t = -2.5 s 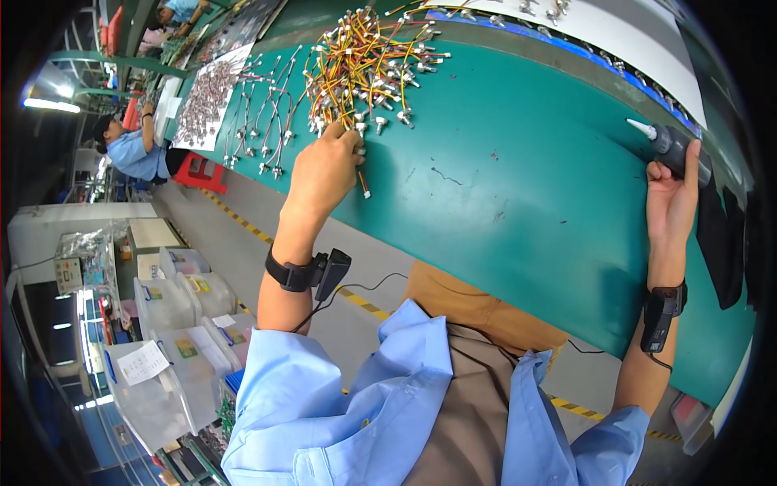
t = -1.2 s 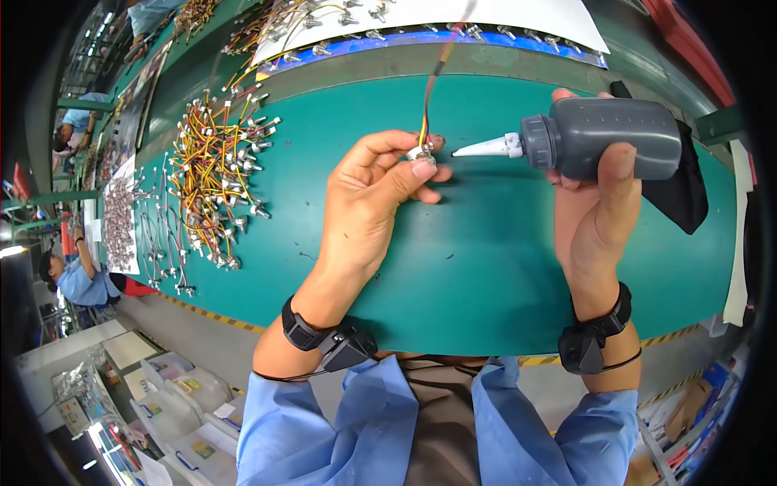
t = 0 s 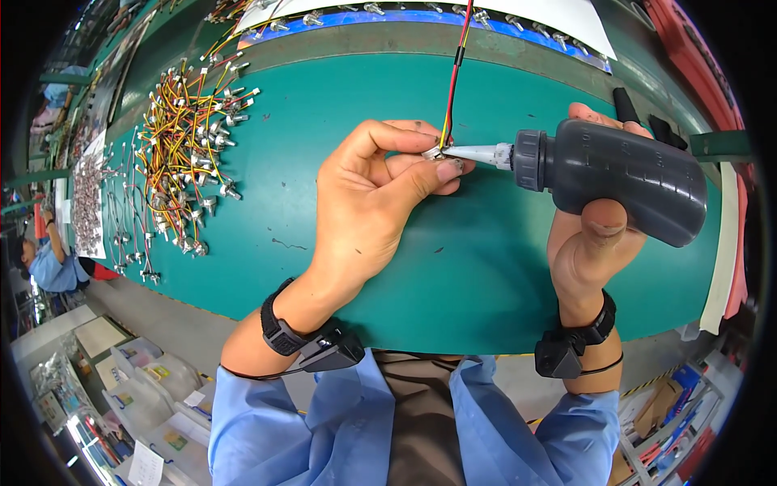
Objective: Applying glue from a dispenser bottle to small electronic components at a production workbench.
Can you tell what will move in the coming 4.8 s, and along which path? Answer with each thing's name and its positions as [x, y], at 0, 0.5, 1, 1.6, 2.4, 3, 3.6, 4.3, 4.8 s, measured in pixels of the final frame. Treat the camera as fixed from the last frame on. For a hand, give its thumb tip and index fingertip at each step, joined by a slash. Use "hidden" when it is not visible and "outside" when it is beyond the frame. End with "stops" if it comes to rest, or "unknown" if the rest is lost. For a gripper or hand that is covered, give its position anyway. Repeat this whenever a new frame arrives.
dark glue bottle with white nozzle: [611, 174] [612, 176] [617, 175] [616, 174] [614, 162] [598, 105] [613, 111] [610, 122] [604, 123]
right hand: [606, 230]/[621, 105] [598, 230]/[621, 110] [604, 225]/[623, 107] [604, 222]/[623, 107] [596, 188]/[625, 110] [627, 99]/[602, 103] [641, 115]/[618, 113] [635, 130]/[611, 110] [634, 133]/[611, 113]

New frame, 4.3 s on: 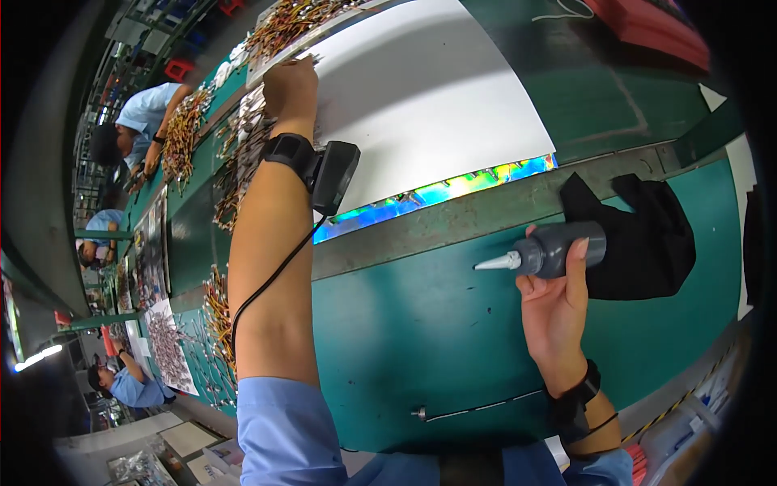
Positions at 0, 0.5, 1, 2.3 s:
dark glue bottle with white nozzle: [554, 249] [546, 255] [563, 275] [524, 330]
potentiometer with red, white and black wires: [425, 417] [425, 417] [425, 417] [354, 360]
left hand: [310, 58]/[300, 69] [296, 67]/[283, 72] unknown
right hand: [585, 241]/[554, 232] [583, 247]/[554, 237] [598, 238]/[574, 249] [581, 331]/[533, 323]

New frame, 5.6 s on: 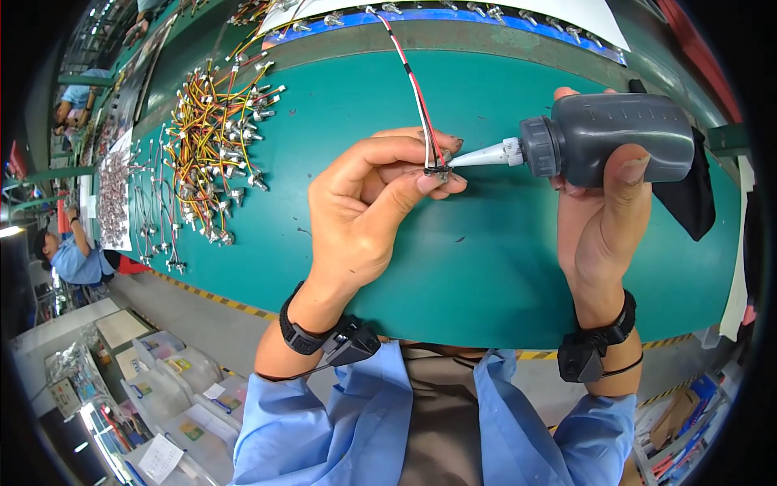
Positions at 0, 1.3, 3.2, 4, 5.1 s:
dark glue bottle with white nozzle: [609, 139] [583, 115] [585, 110] [599, 97] [603, 100]
potentiometer with red, white and black wires: hidden [424, 148] [430, 157] [111, 235] hidden
right hand: [639, 164]/[591, 92] [633, 101]/[579, 94] [630, 97]/[581, 92] [621, 90]/[587, 79] [622, 92]/[588, 83]

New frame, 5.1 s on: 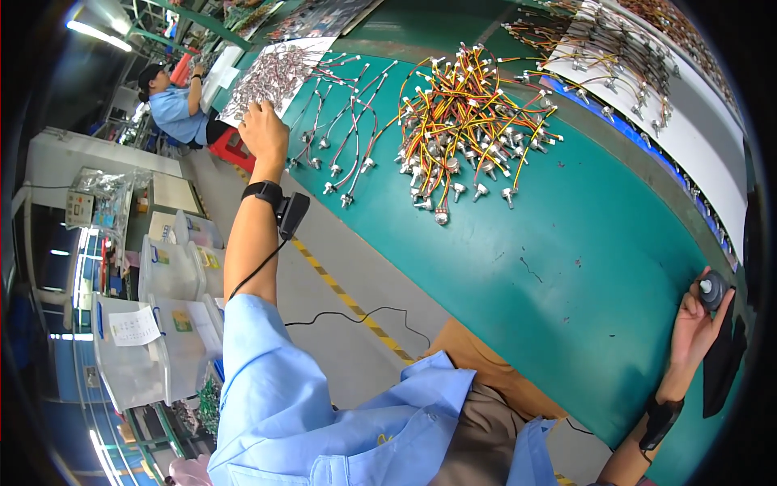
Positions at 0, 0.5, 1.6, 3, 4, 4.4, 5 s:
dark glue bottle with white nozzle: [713, 290] [712, 293] [713, 292] [734, 307] [704, 291] [738, 313] [730, 308]
black cloth sleeve: [725, 362] [725, 362] [725, 362] [671, 291] [649, 320] [632, 301] [600, 302]
left hand: [270, 119]/[268, 112] [276, 122]/[277, 115] [265, 138]/[260, 129] [637, 243]/[634, 243] [640, 282]/[641, 265] [571, 274]/[585, 248] [616, 320]/[641, 305]

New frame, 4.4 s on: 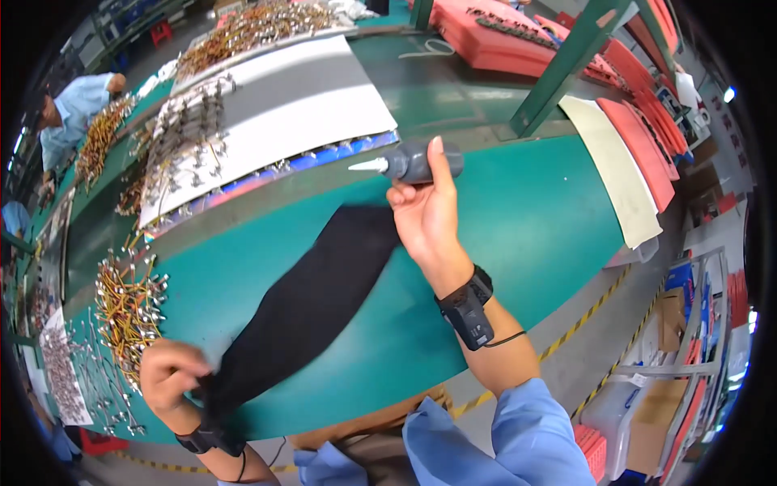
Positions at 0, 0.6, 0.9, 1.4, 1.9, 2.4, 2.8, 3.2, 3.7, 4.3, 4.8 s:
dark glue bottle with white nozzle: [416, 163] [404, 175] [397, 172] [382, 184] [369, 191] [383, 223] [363, 251] [368, 247] [364, 249] [359, 250] [356, 250]
black cloth sleeve: [310, 304] [285, 342] [276, 354] stops
potentiometer with yellow, red and black wires: hidden hidden hidden hidden [158, 313] [252, 277] [268, 288] stops
left hand: [205, 374]/[195, 351] [298, 340]/[297, 310] [205, 391]/[181, 371] [162, 339]/[155, 332] [171, 323]/[163, 317] [260, 288]/[257, 272] [268, 301]/[262, 284] stops
right hand: [444, 141]/[421, 155] [428, 149]/[418, 163] [417, 151]/[397, 161] [401, 161]/[378, 172] [395, 167]/[366, 175] [398, 240]/[375, 179] [363, 289]/[365, 189] [365, 283]/[372, 189] [358, 283]/[368, 192] [348, 289]/[364, 194] [344, 289]/[360, 191]

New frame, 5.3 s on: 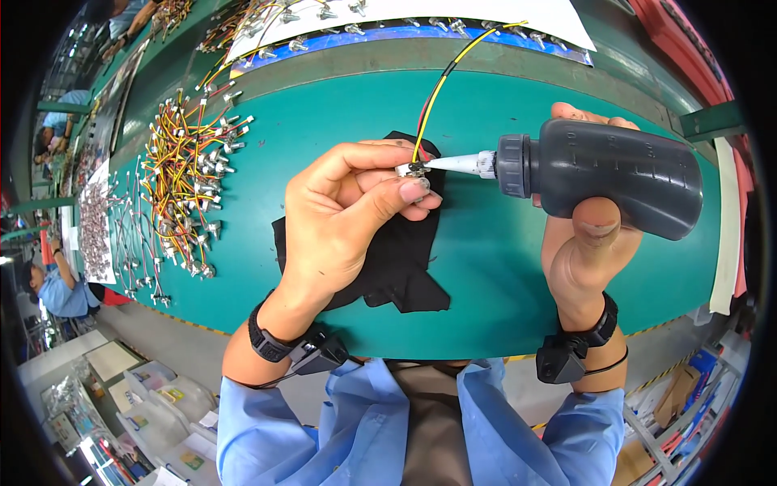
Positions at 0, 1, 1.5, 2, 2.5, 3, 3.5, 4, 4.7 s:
dark glue bottle with white nozzle: [607, 174] [609, 171] [566, 112] [579, 107] [575, 113] [576, 116] [584, 105] [585, 100] [588, 96]
potentiometer with yellow, red and black wires: [414, 164] [411, 165] [402, 159] outside outside outside hidden hidden hidden
left hand: [409, 184]/[407, 157] [407, 182]/[410, 156] [396, 170]/[406, 149] [273, 4]/[275, 5] outside outside outside [255, 229]/[270, 216] [208, 240]/[203, 227]
right hand: [604, 227]/[605, 99] [612, 218]/[602, 101] [609, 96]/[566, 91] [610, 97]/[584, 98] [604, 107]/[571, 101] [601, 110]/[568, 107] [609, 98]/[582, 94] [614, 89]/[583, 83] [618, 90]/[586, 85]

